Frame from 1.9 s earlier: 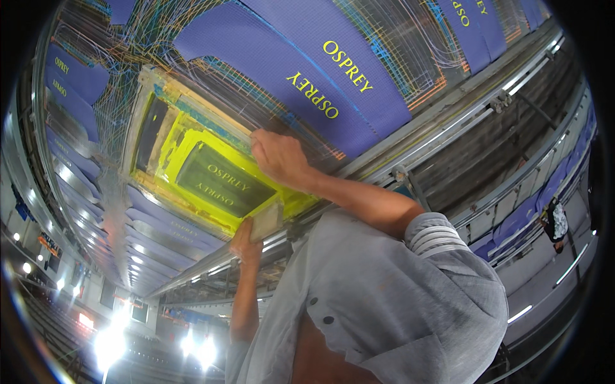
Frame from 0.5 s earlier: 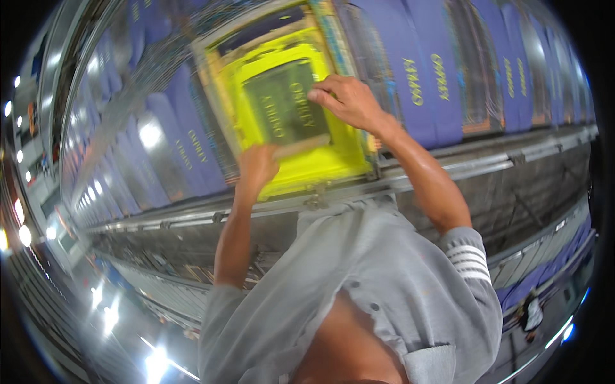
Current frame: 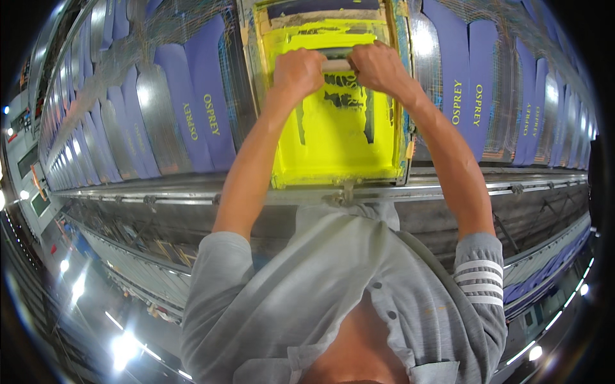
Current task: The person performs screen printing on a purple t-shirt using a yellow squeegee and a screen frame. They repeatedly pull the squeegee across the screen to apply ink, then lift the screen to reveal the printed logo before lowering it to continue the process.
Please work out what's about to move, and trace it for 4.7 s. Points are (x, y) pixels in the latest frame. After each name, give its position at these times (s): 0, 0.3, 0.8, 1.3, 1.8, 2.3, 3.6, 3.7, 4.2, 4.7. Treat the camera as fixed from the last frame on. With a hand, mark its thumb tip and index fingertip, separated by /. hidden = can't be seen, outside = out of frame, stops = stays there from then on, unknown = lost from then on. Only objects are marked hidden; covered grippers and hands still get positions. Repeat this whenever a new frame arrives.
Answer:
screen printing frame with yellow ink: (334, 84) (334, 84) (334, 84) (334, 84) (334, 84) (334, 84) (226, 91) (228, 92) (204, 106) (204, 106)
wooden-handled squeegee: (336, 65) (335, 145) (336, 45) (337, 132) (339, 81) (343, 142) (231, 146) (233, 147) (225, 129) (215, 92)
left hand: (314, 72)/(322, 66) (318, 148)/(329, 137) (313, 56)/(319, 52) (317, 136)/(325, 128) (315, 90)/(326, 81) (321, 145)/(331, 134) (216, 151)/(219, 151) (217, 150)/(220, 150) (207, 136)/(211, 132) (199, 101)/(208, 95)
right hand: (364, 69)/(361, 68) (359, 145)/(356, 144) (364, 49)/(360, 49) (361, 129)/(361, 129) (363, 80)/(361, 80) (400, 89)/(410, 73) (303, 73)/(302, 79) (305, 72)/(304, 78) (232, 88)/(240, 77) (235, 89)/(233, 87)

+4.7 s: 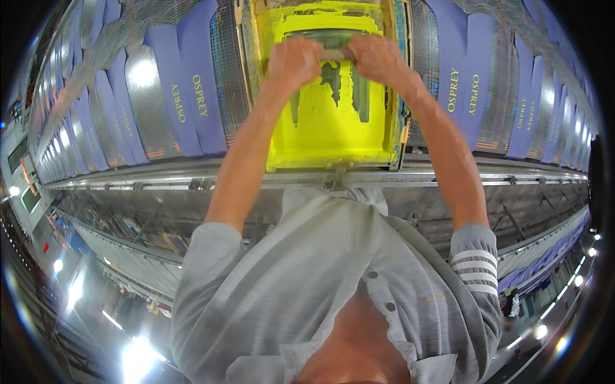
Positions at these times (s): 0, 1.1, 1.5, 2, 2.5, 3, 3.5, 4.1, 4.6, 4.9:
screen printing frame with yellow ink: (331, 67) (331, 67) (331, 67) (331, 67) (324, 62) (206, 82) (203, 82) (192, 87) stops
wooden-handled squeegee: (333, 55) (330, 128) (330, 23) (330, 130) (331, 127) (213, 134) (204, 130) (190, 72) (202, 116) (196, 111)
left hand: (310, 61)/(319, 57) (309, 125)/(320, 116) (307, 33)/(311, 29) (313, 129)/(320, 122) (305, 131)/(318, 119) (193, 140)/(204, 129) (183, 137)/(193, 128) (176, 82)/(178, 79) (188, 123)/(197, 113) (182, 117)/(189, 113)
right hand: (360, 58)/(357, 55) (353, 122)/(350, 121) (359, 29)/(353, 26) (349, 133)/(349, 123) (420, 58)/(417, 56) (284, 58)/(285, 59) (269, 60)/(273, 60) (197, 80)/(203, 65) (214, 116)/(218, 116) (212, 112)/(214, 109)

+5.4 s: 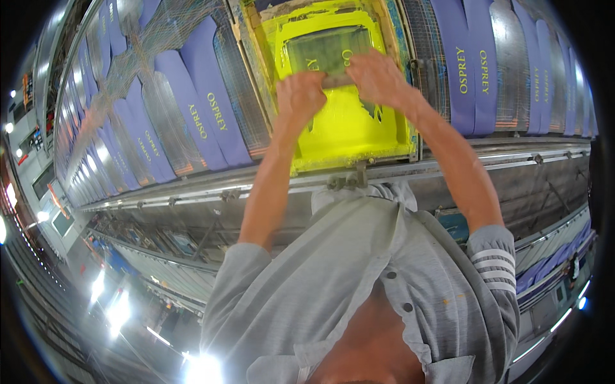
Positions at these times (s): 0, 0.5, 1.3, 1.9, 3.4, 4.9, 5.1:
screen printing frame with yellow ink: (329, 65) (329, 65) (329, 65) (272, 74) (209, 105) stops
wooden-handled squeegee: (335, 80) (326, 44) (347, 125) (292, 132) (197, 72) (216, 126) (199, 77)
left hand: (315, 87)/(323, 81) (306, 56)/(312, 53) (324, 132)/(334, 120) (270, 140)/(279, 128) (188, 81)/(192, 73) (201, 131)/(207, 127) (187, 87)/(192, 83)
right hand: (359, 77)/(360, 77) (357, 49)/(355, 46) (381, 84)/(388, 64) (363, 46)/(364, 45) (212, 78)/(213, 71) (232, 125)/(232, 122) (218, 75)/(216, 73)

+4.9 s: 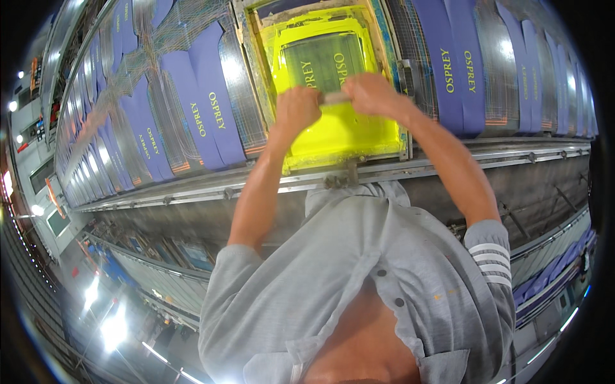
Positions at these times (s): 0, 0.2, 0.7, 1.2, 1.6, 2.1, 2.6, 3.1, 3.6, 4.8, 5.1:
screen printing frame with yellow ink: (323, 69) (323, 69) (323, 69) (328, 69) (246, 89) (221, 103) (211, 108) stops
wooden-handled squeegee: (332, 98) (321, 39) (340, 128) (344, 130) (257, 142) (226, 150) (225, 150) (202, 83) (215, 148) (203, 80) (215, 118)
left hand: (312, 101)/(317, 99) (302, 46)/(306, 45) (323, 130)/(330, 125) (320, 136)/(330, 126) (239, 149)/(247, 140) (209, 154)/(217, 147) (210, 151)/(214, 148) (192, 88)/(198, 84) (205, 147)/(211, 144) (193, 87)/(195, 85) (202, 121)/(206, 120)
right hand: (356, 100)/(354, 97) (349, 43)/(343, 41) (354, 130)/(357, 122) (406, 51)/(407, 51) (314, 64)/(314, 62) (274, 78)/(278, 79) (228, 95)/(236, 88) (217, 87)/(218, 82) (231, 148)/(233, 144) (220, 79)/(220, 78) (234, 113)/(231, 112)

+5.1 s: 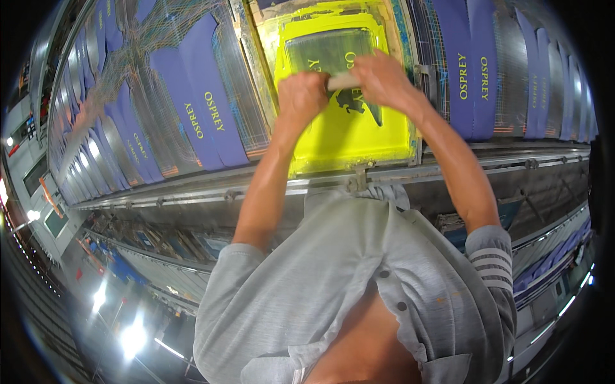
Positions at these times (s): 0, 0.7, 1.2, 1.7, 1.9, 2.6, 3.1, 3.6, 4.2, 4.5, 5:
screen printing frame with yellow ink: (332, 67) (330, 63) (232, 85) (227, 86) (226, 90) (209, 101) stops
wooden-handled squeegee: (340, 82) (352, 128) (253, 141) (236, 143) (234, 160) (208, 76) (221, 124) (219, 113) (204, 69) (218, 117) (233, 146)
left hand: (321, 84)/(325, 83) (330, 135)/(339, 126) (236, 151)/(241, 139) (224, 148)/(227, 145) (225, 160)/(227, 152) (195, 88)/(201, 78) (206, 132)/(212, 125) (205, 122)/(212, 110) (190, 81)/(195, 76) (204, 124)/(211, 114) (216, 154)/(223, 144)
right hand: (367, 81)/(362, 79) (421, 47)/(419, 46) (311, 59)/(316, 66) (297, 61)/(299, 62) (288, 59)/(295, 55) (227, 74)/(227, 71) (240, 122)/(240, 120) (236, 108)/(235, 107) (223, 67)/(221, 66) (234, 111)/(233, 111) (275, 73)/(289, 60)

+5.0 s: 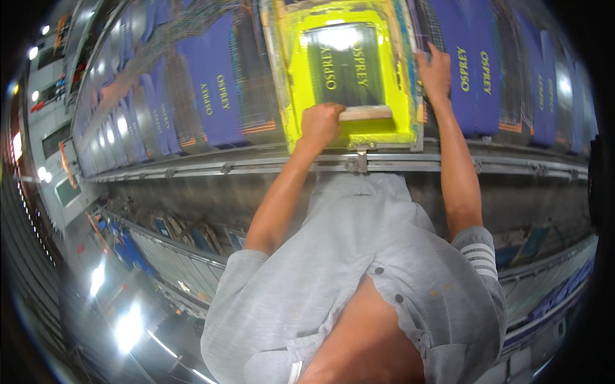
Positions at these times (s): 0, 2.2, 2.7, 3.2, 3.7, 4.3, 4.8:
screen printing frame with yellow ink: (344, 61) (344, 61) (344, 61) (344, 61) (344, 61) (344, 61) (240, 82)
wooden-handled squeegee: (357, 113) (221, 66) (226, 128) (221, 81) (220, 99) (224, 130) (231, 133)
left hand: (334, 118)/(345, 109) (207, 72)/(214, 66) (213, 132)/(222, 125) (208, 91)/(216, 82) (208, 106)/(214, 100) (212, 133)/(219, 124) (217, 140)/(224, 130)
right hand: (415, 54)/(425, 47) (234, 63)/(235, 61) (240, 125)/(239, 123) (235, 78)/(236, 78) (235, 99)/(236, 98) (236, 128)/(235, 125) (284, 60)/(297, 58)

